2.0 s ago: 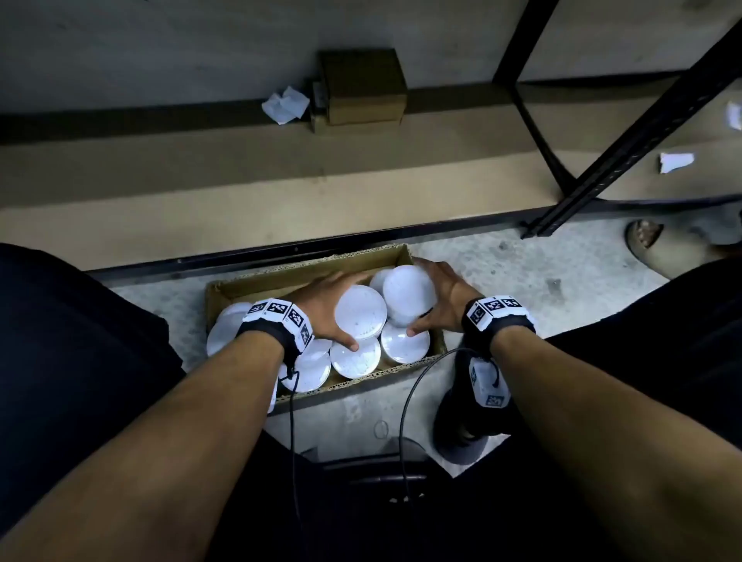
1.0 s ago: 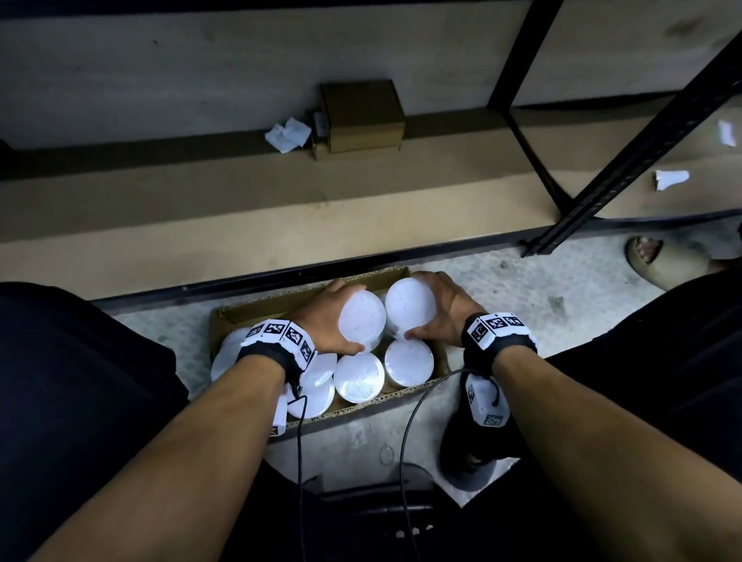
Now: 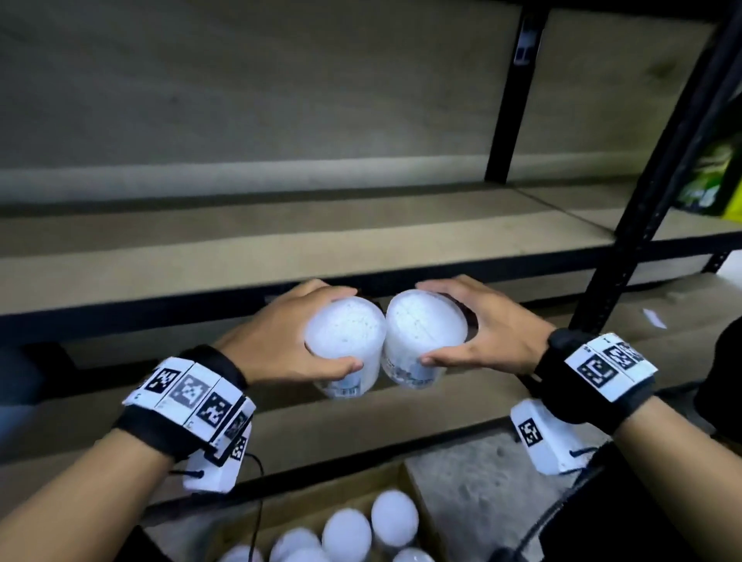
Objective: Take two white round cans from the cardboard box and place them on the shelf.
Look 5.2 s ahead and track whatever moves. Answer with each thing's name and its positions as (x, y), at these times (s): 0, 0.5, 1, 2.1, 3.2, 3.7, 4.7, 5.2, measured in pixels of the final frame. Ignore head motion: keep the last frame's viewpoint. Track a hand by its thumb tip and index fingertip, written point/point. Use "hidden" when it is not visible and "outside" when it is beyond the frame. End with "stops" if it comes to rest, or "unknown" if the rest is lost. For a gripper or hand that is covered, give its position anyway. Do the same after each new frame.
white round can: (345, 344) (344, 216) (347, 228) (354, 215) (361, 197) (362, 196) (361, 202) (361, 202)
white round can: (422, 336) (419, 219) (412, 233) (413, 219) (409, 201) (408, 199) (411, 192) (411, 192)
left hand: (356, 366)/(360, 295) (356, 213)/(353, 168) (365, 218)/(351, 190) (361, 213)/(346, 182) (367, 197)/(357, 173) (365, 194)/(351, 161) (389, 301)/(375, 299) (338, 428)/(331, 415)
right hand: (424, 363)/(416, 288) (421, 216)/(421, 164) (406, 222)/(417, 194) (407, 213)/(419, 195) (404, 195)/(412, 171) (401, 195)/(417, 158) (400, 308)/(406, 291) (356, 427)/(361, 401)

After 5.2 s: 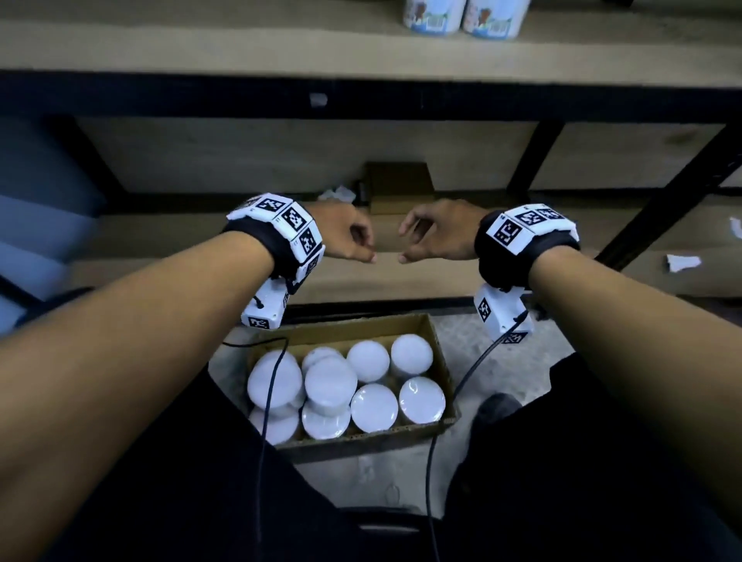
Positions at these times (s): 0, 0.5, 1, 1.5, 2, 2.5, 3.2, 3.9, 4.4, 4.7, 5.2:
white round can: (275, 380) (275, 380) (279, 382) (279, 383) (284, 369) (285, 311) (248, 123) outside outside outside outside
white round can: (330, 382) (330, 382) (324, 380) (325, 381) (331, 367) (340, 313) (350, 133) outside outside stops
left hand: (377, 259)/(370, 249) (311, 365)/(312, 306) (289, 419)/(295, 352) (278, 416)/(290, 356) (287, 397)/(299, 340) (293, 334)/(300, 278) (264, 168)/(289, 82) outside outside outside outside
right hand: (396, 260)/(403, 239) (348, 363)/(344, 303) (330, 415)/(322, 345) (335, 413)/(319, 353) (338, 397)/(324, 339) (343, 345)/(330, 283) (362, 171)/(334, 70) outside outside outside outside

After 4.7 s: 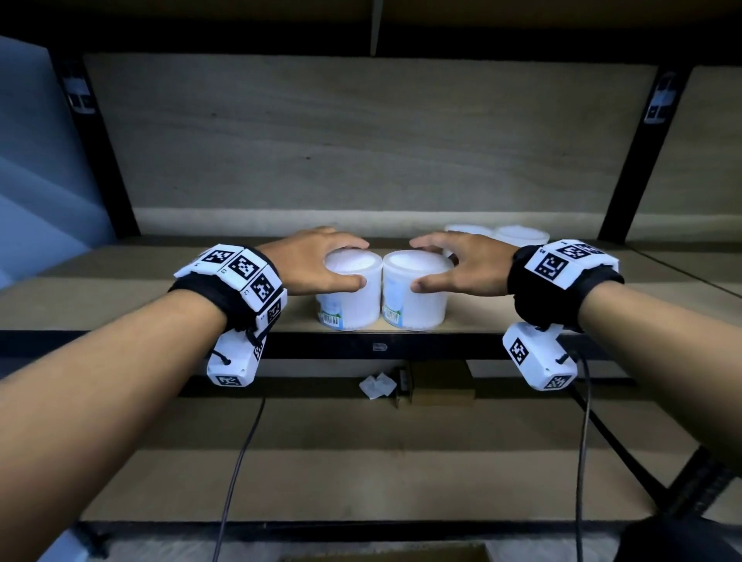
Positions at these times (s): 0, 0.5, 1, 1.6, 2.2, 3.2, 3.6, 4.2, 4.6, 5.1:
white round can: (350, 289) (350, 293) (352, 286) (360, 266) (365, 254) stops
white round can: (415, 289) (414, 289) (414, 284) (414, 264) (413, 254) (416, 250) stops
left hand: (361, 279)/(367, 243) (360, 270)/(371, 260) (358, 267)/(371, 259) (366, 250)/(376, 242) (371, 238)/(381, 231) (377, 234)/(386, 226) (406, 235)/(404, 226) (481, 327)/(442, 345) (458, 451)/(433, 443) outside/(420, 509)
right hand: (412, 283)/(411, 241) (420, 280)/(411, 265) (423, 272)/(412, 259) (429, 253)/(415, 243) (422, 243)/(412, 233) (431, 237)/(415, 228) (443, 247)/(433, 231) (482, 366)/(490, 366) (476, 485)/(484, 480) outside/(459, 527)

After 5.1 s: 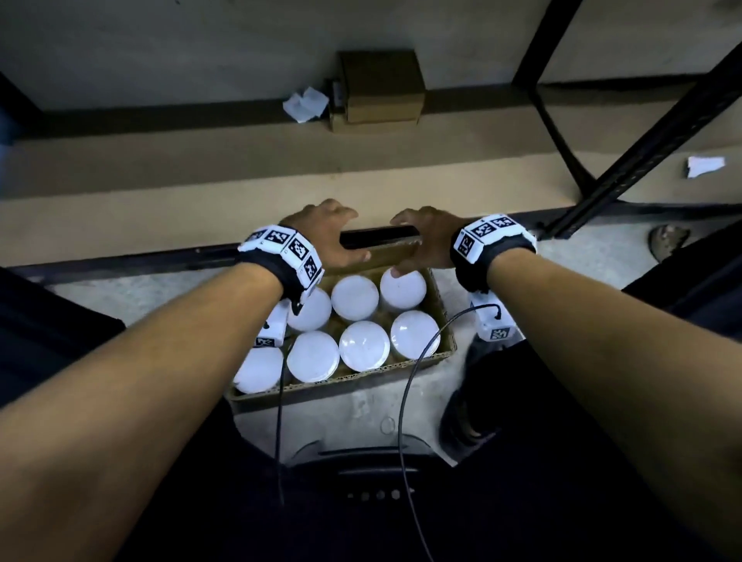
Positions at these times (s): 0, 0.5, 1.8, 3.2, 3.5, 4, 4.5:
white round can: (355, 298) (361, 294) (362, 288) outside hidden hidden outside
white round can: (402, 289) (399, 282) (394, 278) outside hidden hidden outside
left hand: (370, 254)/(354, 213) (374, 299)/(361, 260) (374, 309)/(372, 273) (148, 37)/outside outside outside outside
right hand: (391, 273)/(394, 224) (394, 301)/(402, 250) (388, 304)/(390, 258) (247, 44)/outside outside outside outside

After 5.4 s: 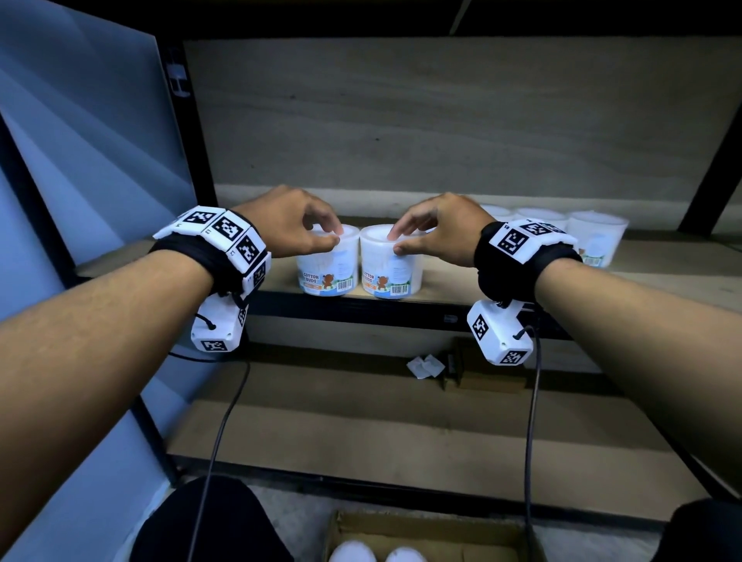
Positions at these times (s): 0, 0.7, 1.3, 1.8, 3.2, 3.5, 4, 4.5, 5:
white round can: (328, 260) (333, 244) (335, 233) (338, 228) hidden (407, 237) stops
white round can: (391, 261) (387, 244) (383, 232) (384, 228) hidden (408, 238) stops
white round can: (352, 553) (352, 553) (352, 553) (352, 553) (352, 553) (352, 553) (352, 553) (352, 553) outside
white round can: (406, 556) (406, 556) (406, 556) (406, 556) (406, 556) (406, 556) (406, 556) (406, 556) outside
left hand: (333, 239)/(340, 235) (340, 225)/(343, 222) (341, 217)/(345, 213) (343, 212)/(347, 208) (452, 250)/(443, 247) (506, 295)/(481, 288) (504, 412)/(491, 403) (417, 503)/(413, 478) outside/(376, 528)
right hand: (394, 250)/(392, 238) (391, 234)/(389, 224) (384, 223)/(383, 215) (382, 220)/(382, 212) (477, 259)/(481, 254) (526, 320)/(528, 318) (521, 437)/(524, 435) (436, 520)/(435, 479) outside/(408, 524)

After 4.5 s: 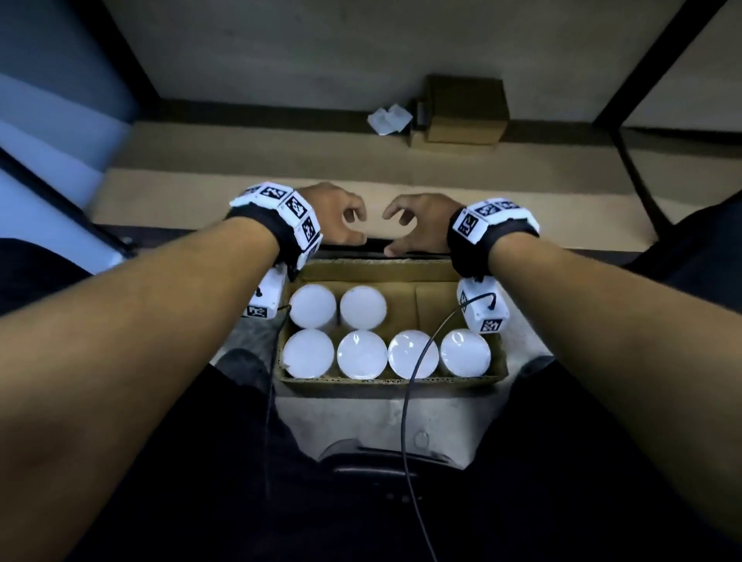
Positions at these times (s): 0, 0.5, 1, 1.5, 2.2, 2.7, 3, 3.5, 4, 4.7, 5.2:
white round can: (313, 306) (316, 303) (325, 306) (326, 305) (339, 263) (421, 149) outside outside outside outside outside
white round can: (363, 307) (359, 304) (350, 302) (354, 303) (384, 265) (482, 168) (652, 17) outside outside outside outside
left hand: (366, 241)/(364, 221) (331, 306)/(332, 273) (339, 329)/(333, 291) (330, 327)/(331, 294) (346, 288)/(352, 241) (431, 182)/(449, 124) (566, 29)/outside outside outside outside outside
right hand: (386, 254)/(387, 220) (355, 313)/(364, 268) (335, 321)/(350, 288) (348, 325)/(352, 290) (381, 286)/(379, 233) (466, 195)/(468, 122) (607, 55)/outside outside outside outside outside

